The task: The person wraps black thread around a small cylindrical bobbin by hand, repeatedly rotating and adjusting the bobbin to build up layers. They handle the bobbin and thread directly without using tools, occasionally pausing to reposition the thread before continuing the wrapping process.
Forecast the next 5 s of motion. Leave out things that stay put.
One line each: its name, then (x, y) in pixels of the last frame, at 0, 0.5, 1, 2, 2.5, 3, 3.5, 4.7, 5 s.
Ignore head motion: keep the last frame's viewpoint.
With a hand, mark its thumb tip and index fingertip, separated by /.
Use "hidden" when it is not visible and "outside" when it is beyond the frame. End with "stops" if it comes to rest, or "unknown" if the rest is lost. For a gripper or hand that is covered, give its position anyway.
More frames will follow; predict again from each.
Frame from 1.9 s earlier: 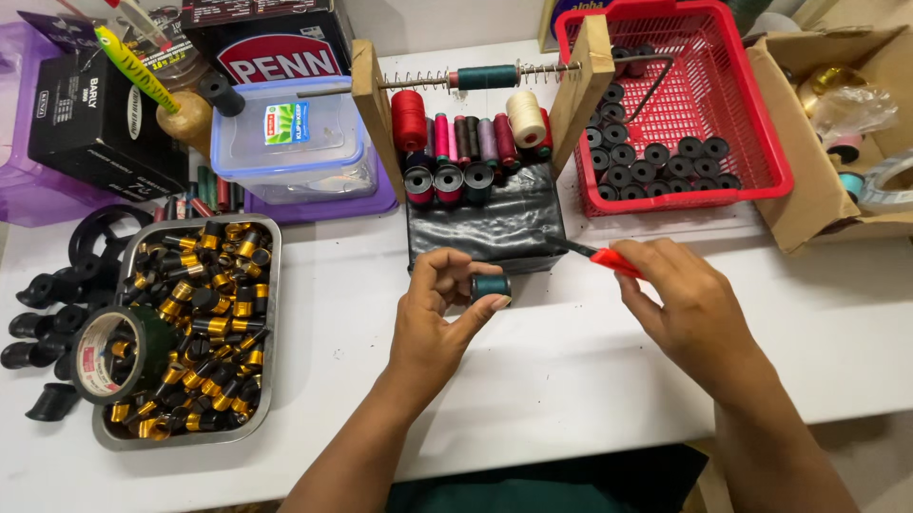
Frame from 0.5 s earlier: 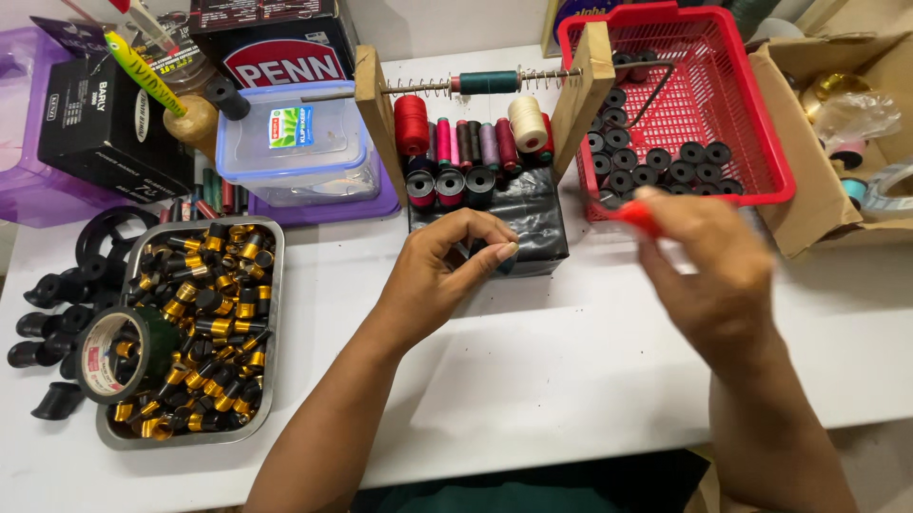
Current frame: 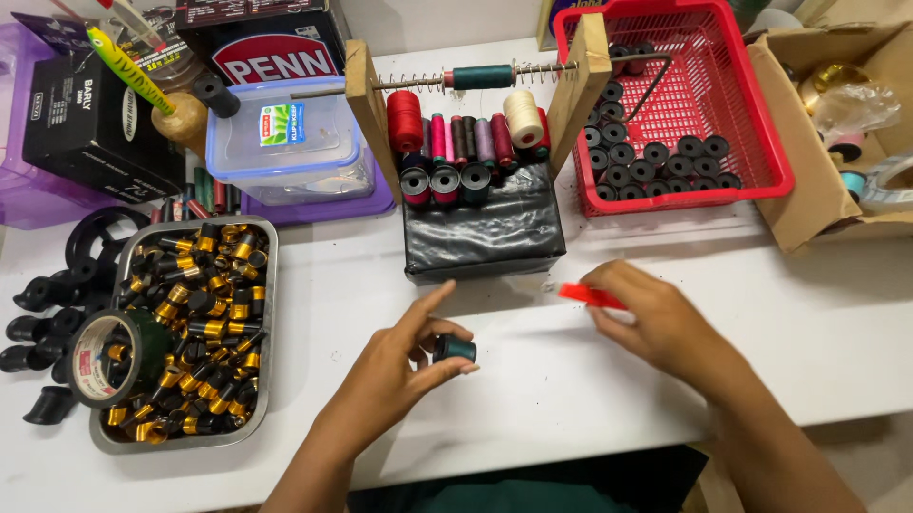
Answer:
small bobbin wrapped in dark green thread: (455, 351) (483, 309) (512, 321) (530, 190) (509, 178) stops
red-handled craft knife: (585, 295) (498, 293) stops
left hand: (471, 368)/(455, 281) (507, 341)/(467, 251) (511, 343)/(485, 260) (427, 300)/(417, 245) (440, 304)/(430, 251) (444, 305)/(434, 252) (447, 306)/(436, 253) (435, 289)/(434, 252) (419, 268)/(431, 228)
right hand: (592, 312)/(584, 293) (516, 329)/(533, 277) (519, 336)/(522, 311) (535, 200)/(537, 176) (509, 186)/(506, 183) (519, 192)/(515, 184) (522, 188)/(528, 190) (546, 151)/(481, 147) (546, 206)/(471, 212)

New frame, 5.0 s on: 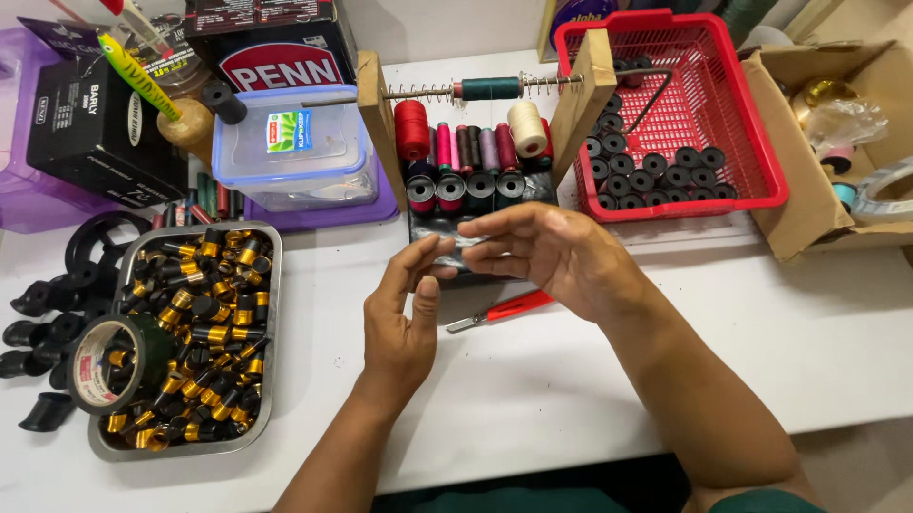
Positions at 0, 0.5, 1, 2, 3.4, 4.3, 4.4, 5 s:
left hand: (428, 277)/(439, 238) (482, 244)/(490, 207) (459, 244)/(491, 227) (455, 249)/(500, 234) (492, 261)/(497, 253) (525, 279)/(524, 274) (523, 278)/(520, 276) (515, 276)/(515, 285)
right hand: (554, 217)/(480, 223) (520, 242)/(486, 244) (590, 283)/(582, 268) (506, 287)/(500, 283) (519, 286)/(518, 285) (516, 288)/(511, 288) stops

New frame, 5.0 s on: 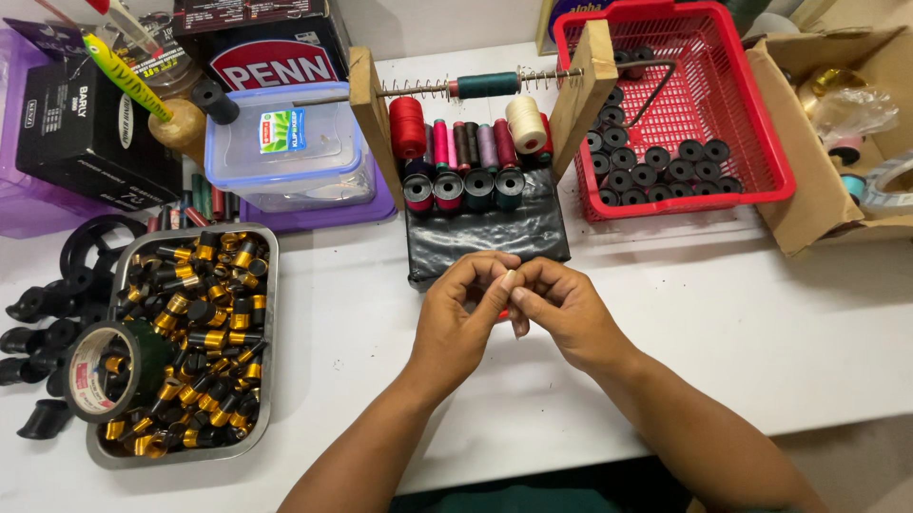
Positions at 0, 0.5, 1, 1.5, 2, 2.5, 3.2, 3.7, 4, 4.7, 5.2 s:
left hand: (513, 278)/(514, 287) (499, 268)/(502, 278) (497, 268)/(500, 276) (503, 274)/(506, 282) (508, 277)/(513, 284) (527, 254)/(531, 258) (535, 238)/(536, 247) (530, 220)/(534, 227) (525, 217)/(529, 224) (502, 220)/(504, 221) (502, 218)/(504, 220)
right hand: (512, 293)/(509, 295) (490, 392)/(495, 395) (495, 385)/(505, 386) (556, 188)/(571, 176) (510, 85)/(514, 79) (506, 99)/(510, 77) (512, 107)/(510, 67) (507, 118)/(509, 77) (550, 101)/(548, 31) (550, 256)/(558, 261) (557, 251)/(569, 258)

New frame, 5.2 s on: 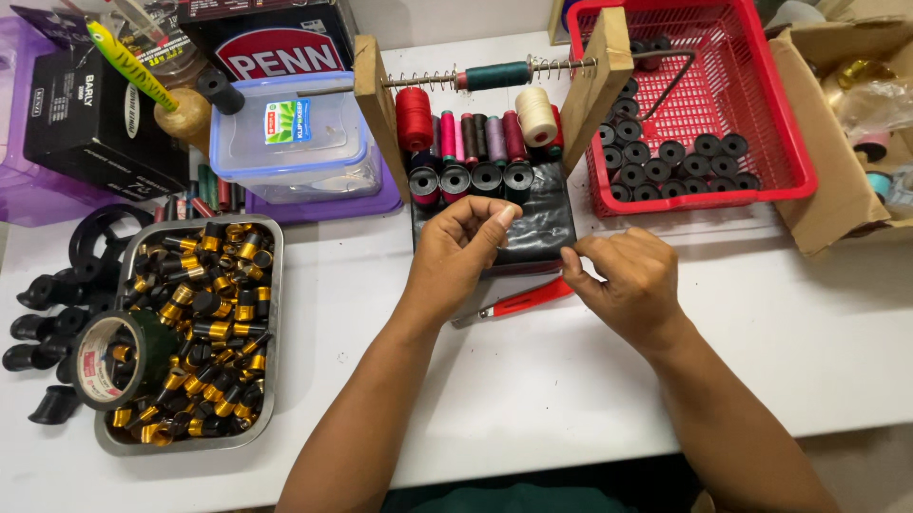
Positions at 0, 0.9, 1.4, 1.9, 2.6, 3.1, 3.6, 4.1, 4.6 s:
red-handled craft knife: (518, 301) (518, 301) (518, 301) (513, 308) (575, 293) (587, 285) (530, 306) (549, 304) (549, 304)
right hand: (565, 247)/(577, 255) (557, 248)/(568, 258) (522, 297)/(545, 306) (552, 314)/(542, 297) (597, 301)/(585, 288) (621, 296)/(610, 279) (570, 313)/(564, 304) (511, 246)/(520, 233) (498, 287)/(525, 308)

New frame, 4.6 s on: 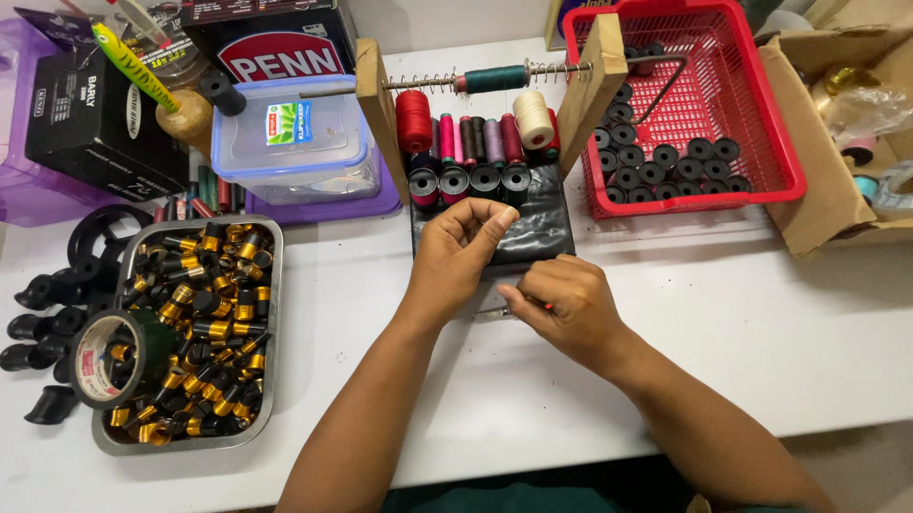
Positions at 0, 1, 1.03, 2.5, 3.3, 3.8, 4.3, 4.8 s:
small black bobbin: (222, 93) (222, 93) (222, 93) (226, 91) (519, 241) (558, 253) (560, 248) (540, 268)
left hand: (510, 213)/(511, 216) (485, 310)/(489, 315) (485, 312)/(490, 312) (248, 92)/(207, 67) (526, 270)/(506, 221) (516, 292)/(529, 307) (512, 277)/(531, 255) (538, 289)/(532, 246)
right hand: (499, 286)/(526, 307) (679, 222)/(654, 260) (674, 223)/(651, 263) (655, 227)/(682, 273) (560, 267)/(574, 224) (567, 276)/(568, 238) (561, 272)/(569, 229) (543, 288)/(542, 241)

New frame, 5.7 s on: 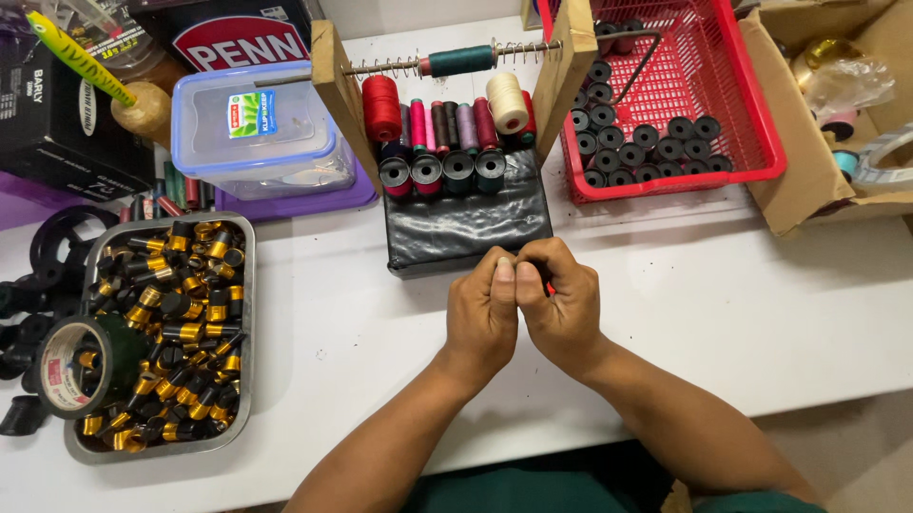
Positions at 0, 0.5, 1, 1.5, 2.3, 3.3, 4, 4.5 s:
small black bobbin: (516, 266) (512, 266) (505, 267) (575, 214) (562, 192) (484, 222) (485, 235) (512, 221)
left hand: (501, 262)/(522, 286) (498, 256)/(515, 289) (477, 254)/(500, 282) (461, 176)/(456, 171) (506, 165)/(509, 161) (494, 159)/(499, 159) (498, 218)/(502, 219) (500, 215)/(504, 212)
right hand: (527, 263)/(518, 267) (522, 254)/(512, 262) (513, 261)/(497, 252) (592, 214)/(580, 200) (568, 202)/(564, 175) (501, 223)/(498, 227) (495, 237)/(495, 242) (518, 242)/(513, 200)

